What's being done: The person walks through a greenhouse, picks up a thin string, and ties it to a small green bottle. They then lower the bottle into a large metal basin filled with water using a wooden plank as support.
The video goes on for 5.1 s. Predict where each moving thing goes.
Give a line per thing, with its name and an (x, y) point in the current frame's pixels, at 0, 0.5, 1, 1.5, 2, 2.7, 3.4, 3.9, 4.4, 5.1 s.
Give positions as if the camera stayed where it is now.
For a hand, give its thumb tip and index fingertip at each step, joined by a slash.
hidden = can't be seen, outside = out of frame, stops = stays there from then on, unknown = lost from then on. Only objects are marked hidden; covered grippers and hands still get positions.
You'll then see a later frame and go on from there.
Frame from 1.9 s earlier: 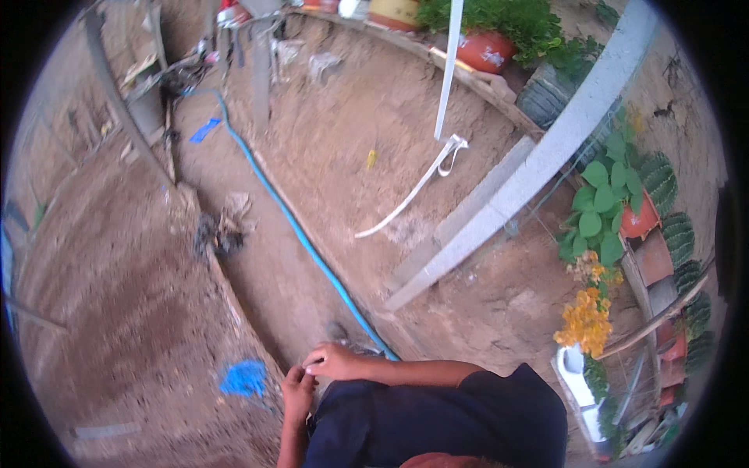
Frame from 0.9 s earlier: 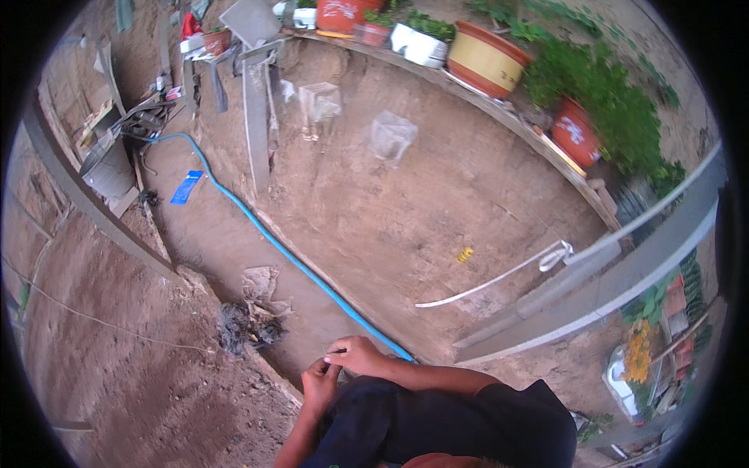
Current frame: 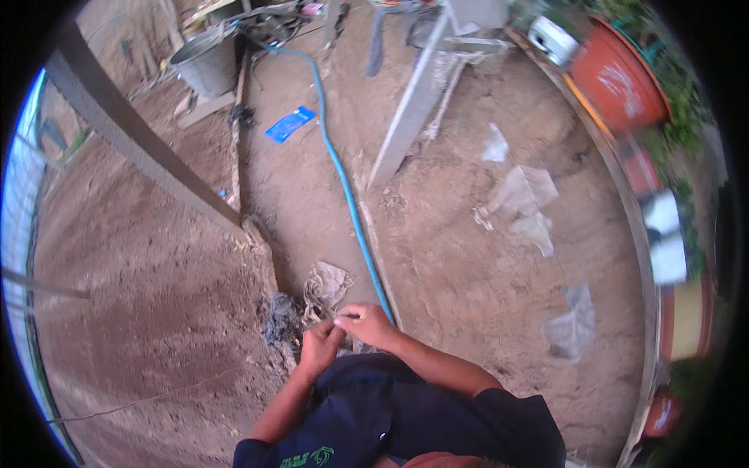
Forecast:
thin pale green string: (336, 321) (312, 203) (279, 118) (269, 68) (267, 43) (248, 24) (246, 14) (237, 12) stops
left hand: (341, 329)/(340, 328) (311, 209)/(317, 215) (264, 125)/(269, 127) (256, 76)/(256, 77) (259, 47)/(262, 50) (247, 25)/(250, 26) (241, 15)/(242, 16) stops
right hand: (339, 321)/(341, 318) (315, 216)/(316, 210) (286, 110)/(288, 115) (280, 63)/(280, 65) (274, 38)/(274, 39) (250, 23)/(250, 23) (251, 11)/(252, 12) (240, 10)/(240, 12) stops

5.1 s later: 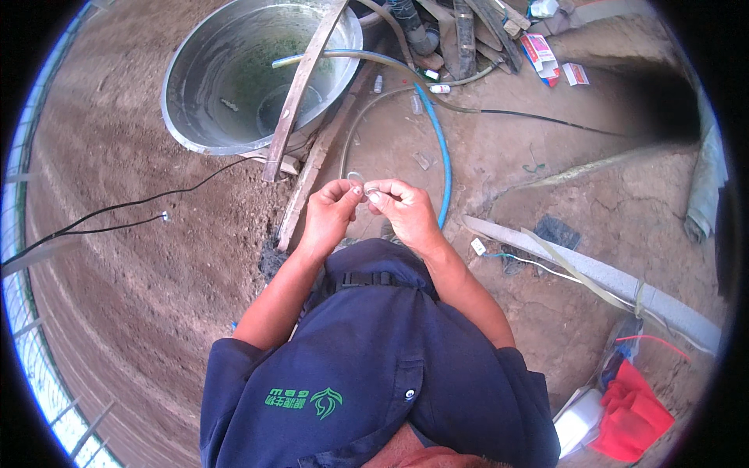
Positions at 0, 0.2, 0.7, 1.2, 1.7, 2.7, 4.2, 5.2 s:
thin pale green string: (359, 184) (360, 184) (363, 189) (370, 190) (376, 192) (366, 188) (367, 192) (363, 178)
left hand: (359, 187)/(363, 188) (359, 189)/(363, 190) (361, 192)/(364, 191) (358, 191)/(361, 186) (351, 185)/(359, 180) (350, 186)/(356, 184) (336, 182)/(335, 184) (351, 182)/(352, 184)
right hand: (374, 195)/(368, 188) (374, 196)/(370, 187) (379, 195)/(376, 187) (386, 188)/(384, 181) (404, 182)/(402, 169) (376, 199)/(378, 189) (408, 199)/(407, 208) (371, 186)/(374, 182)

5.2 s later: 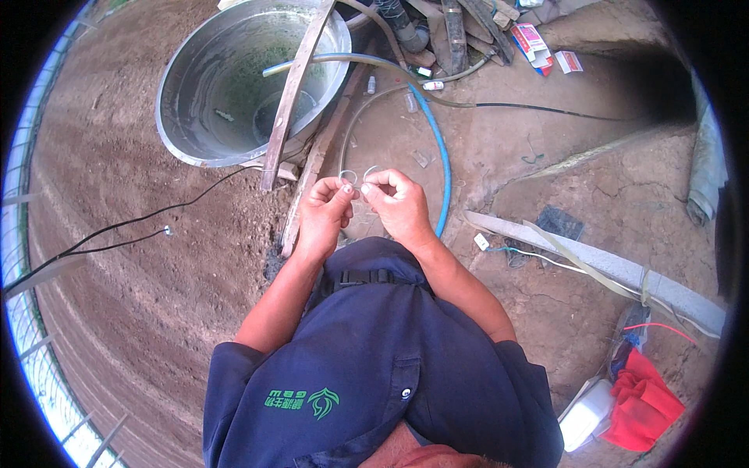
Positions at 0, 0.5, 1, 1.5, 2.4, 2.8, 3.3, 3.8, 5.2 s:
thin pale green string: (359, 181) (369, 169) (367, 161) (367, 194) (359, 192) (356, 186) (362, 184) (345, 188) (326, 115)
left hand: (348, 186)/(348, 187) (342, 182)/(342, 183) (344, 179)/(346, 183) (347, 181)/(348, 185) (350, 188)/(352, 188) (349, 189)/(355, 191) (358, 198)/(360, 194) (338, 193)/(342, 200) (317, 121)/(323, 123)
right hand: (367, 189)/(370, 185) (398, 175)/(394, 173) (401, 166)/(393, 166) (393, 166)/(385, 167) (369, 204)/(360, 189) (373, 196)/(364, 189) (371, 196)/(367, 177) (347, 196)/(347, 194) (331, 109)/(328, 110)

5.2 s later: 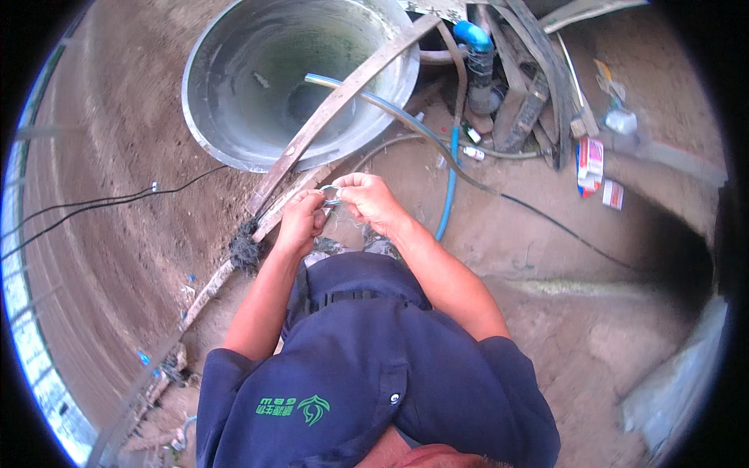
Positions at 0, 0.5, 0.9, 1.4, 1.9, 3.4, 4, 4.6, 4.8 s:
thin pale green string: (330, 192) (330, 129) (311, 78) (308, 84) (310, 86) (333, 90) (337, 91) (334, 82) (340, 86)
left hand: (319, 193)/(323, 198) (319, 129)/(323, 134) (303, 83)/(309, 92) (302, 86)/(309, 92) (307, 90)/(311, 90) (327, 95)/(332, 100) (326, 106)/(328, 112) (308, 79)/(316, 83) (313, 82)/(320, 89)
right hand: (337, 190)/(334, 188) (335, 119)/(335, 124) (315, 69)/(320, 73) (307, 78)/(314, 76) (310, 78)/(312, 77) (334, 84)/(339, 83) (346, 77)/(353, 79) (335, 51)/(338, 59) (333, 55)/(338, 63)

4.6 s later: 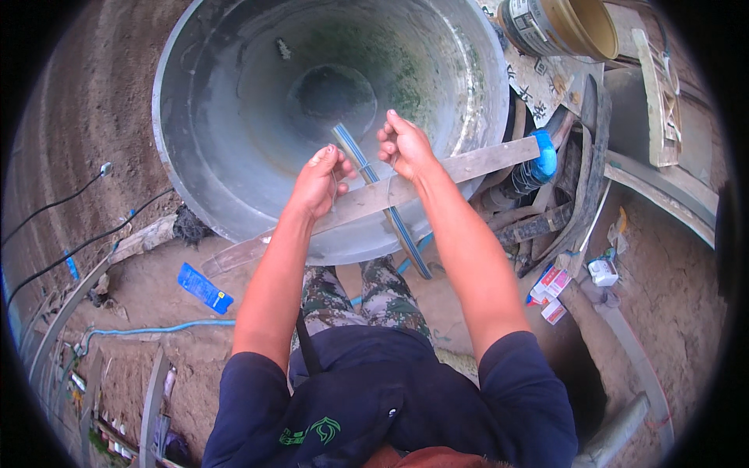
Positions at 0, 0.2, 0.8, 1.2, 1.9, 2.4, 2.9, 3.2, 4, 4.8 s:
thin pale green string: (364, 167) (368, 168) (368, 168) (366, 166) (365, 187) (365, 201) (363, 183) (361, 187) stops
left hand: (333, 144)/(340, 159) (338, 145)/(341, 161) (330, 145)/(334, 158) (308, 149)/(315, 159) (356, 207)/(363, 208) (359, 213)/(365, 216) (358, 214)/(367, 214) (353, 216)/(357, 212) (357, 186)/(358, 196) (356, 191)/(358, 197)
right hand: (392, 112)/(388, 130) (385, 109)/(384, 125) (388, 113)/(387, 127) (400, 119)/(396, 135) (386, 214)/(381, 222) (377, 247)/(377, 249) (365, 203)/(370, 203) (367, 187)/(366, 191) (366, 199)/(368, 187) (360, 177)/(360, 179)

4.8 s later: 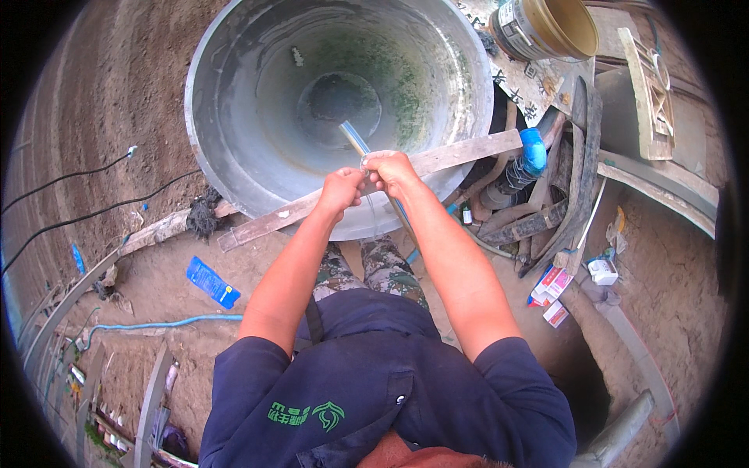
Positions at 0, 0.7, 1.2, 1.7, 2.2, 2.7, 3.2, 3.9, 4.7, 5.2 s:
thin pale green string: (366, 173) (363, 169) (362, 167) (368, 164) (371, 154) (376, 151) (382, 151) (376, 156) (367, 161) (368, 157)
left hand: (362, 173)/(364, 179) (359, 172)/(362, 175) (359, 169)/(361, 168) (358, 171)/(358, 174) (333, 175)/(331, 178) (331, 174)/(328, 175) (338, 170)/(333, 173) (330, 173)/(326, 176) (335, 178)/(327, 179) (317, 144)/(331, 155)
right hand: (366, 162)/(366, 164) (365, 162)/(367, 153) (365, 168)/(363, 161) (377, 151)/(376, 152) (433, 104)/(428, 104) (533, 79)/(525, 79) (564, 71)/(559, 75) (565, 80)/(566, 86) (387, 153)/(392, 137) (398, 108)/(396, 117)

